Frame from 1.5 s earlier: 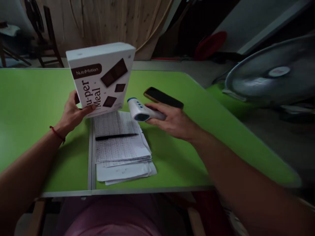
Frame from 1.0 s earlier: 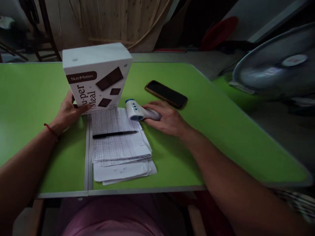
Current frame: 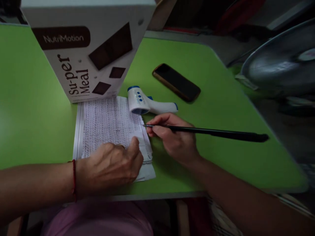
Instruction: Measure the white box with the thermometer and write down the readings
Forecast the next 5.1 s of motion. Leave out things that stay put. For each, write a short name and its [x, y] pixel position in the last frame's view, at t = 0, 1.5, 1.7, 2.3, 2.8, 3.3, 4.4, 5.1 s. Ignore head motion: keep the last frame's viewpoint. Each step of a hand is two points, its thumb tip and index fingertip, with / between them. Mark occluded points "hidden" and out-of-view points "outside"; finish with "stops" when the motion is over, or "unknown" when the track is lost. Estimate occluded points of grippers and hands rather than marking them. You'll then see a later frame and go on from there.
black pen: [204, 131] [196, 139] [199, 138] [198, 138] [201, 138] [201, 139] [207, 137] [202, 137]
left hand: [129, 158]/[127, 156] [127, 157]/[133, 149] stops
right hand: [150, 124]/[151, 125] [144, 131]/[149, 137] [145, 129]/[151, 135] [146, 130]/[151, 136] [147, 129]/[152, 135] [147, 130]/[152, 136] [150, 129]/[156, 135] [148, 129]/[153, 134]

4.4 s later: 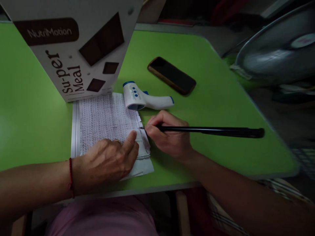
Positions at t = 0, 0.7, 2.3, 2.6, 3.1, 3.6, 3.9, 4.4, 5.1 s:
white NutriMotion Su-per Meal box: [83, 54] [83, 54] [83, 54] [82, 53] [118, 64] [123, 73] stops
white and blue infrared thermometer: [144, 100] [144, 100] [139, 100] [137, 100] hidden hidden hidden hidden hidden
black pen: [201, 130] [196, 130] [105, 131] stops
right hand: [146, 125]/[152, 131] [144, 125]/[149, 130] [136, 108]/[131, 96] [137, 109]/[136, 99] unknown

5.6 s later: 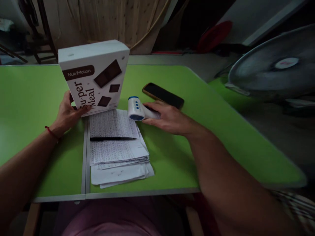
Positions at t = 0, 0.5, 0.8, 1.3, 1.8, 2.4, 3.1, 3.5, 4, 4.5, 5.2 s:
black pen: [113, 139] [113, 139] [118, 139] [180, 110] [174, 144] [171, 145] [173, 145] stops
left hand: [93, 108]/[82, 95] [90, 104]/[77, 87] [114, 128]/[111, 128] [120, 155]/[129, 153] [122, 156]/[129, 155] stops
right hand: [141, 121]/[138, 107] [140, 122]/[137, 108] [125, 142]/[124, 142] [143, 122]/[146, 123] [140, 139]/[145, 143] [139, 140]/[143, 145] [139, 140]/[143, 144] [139, 140]/[144, 146] [141, 140]/[145, 144] [140, 140]/[145, 145] [143, 139]/[146, 144]

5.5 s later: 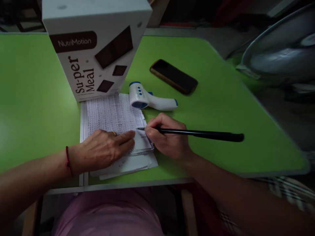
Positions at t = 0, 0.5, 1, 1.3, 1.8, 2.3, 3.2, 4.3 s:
white NutriMotion Su-per Meal box: [97, 56] [97, 56] [97, 56] [97, 56] [97, 56] [95, 54] [128, 69] [128, 69]
white and blue infrared thermometer: [150, 100] [150, 100] [150, 100] [150, 100] [150, 100] [144, 98] [178, 72] [162, 78]
black pen: [190, 132] [188, 132] [188, 133] [207, 132] [110, 115] [106, 128] stops
left hand: [123, 145]/[128, 144] [122, 145]/[127, 144] [122, 145]/[128, 144] [121, 144]/[128, 143] [131, 154]/[145, 143] [92, 96]/[75, 65] [113, 98]/[105, 94] [113, 100]/[105, 92]
right hand: [146, 127]/[151, 132] [145, 126]/[149, 131] [145, 127]/[149, 132] [154, 119]/[156, 122] [117, 115]/[116, 116] [147, 107]/[144, 92] [155, 92]/[144, 86] [142, 91]/[137, 94]

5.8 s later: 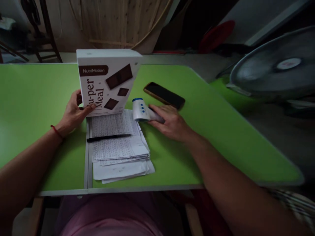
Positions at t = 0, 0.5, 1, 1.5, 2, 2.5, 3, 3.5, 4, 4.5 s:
black pen: [109, 137] [109, 137] [142, 132] [191, 125] [184, 138] [180, 139] [179, 139] [181, 139] stops
left hand: [98, 106]/[89, 94] [99, 108]/[89, 86] [124, 146]/[133, 144] [125, 154]/[137, 152] stops
right hand: [147, 121]/[143, 108] [147, 120]/[143, 109] [130, 134]/[130, 135] [149, 132]/[153, 133] [149, 136]/[150, 140] stops

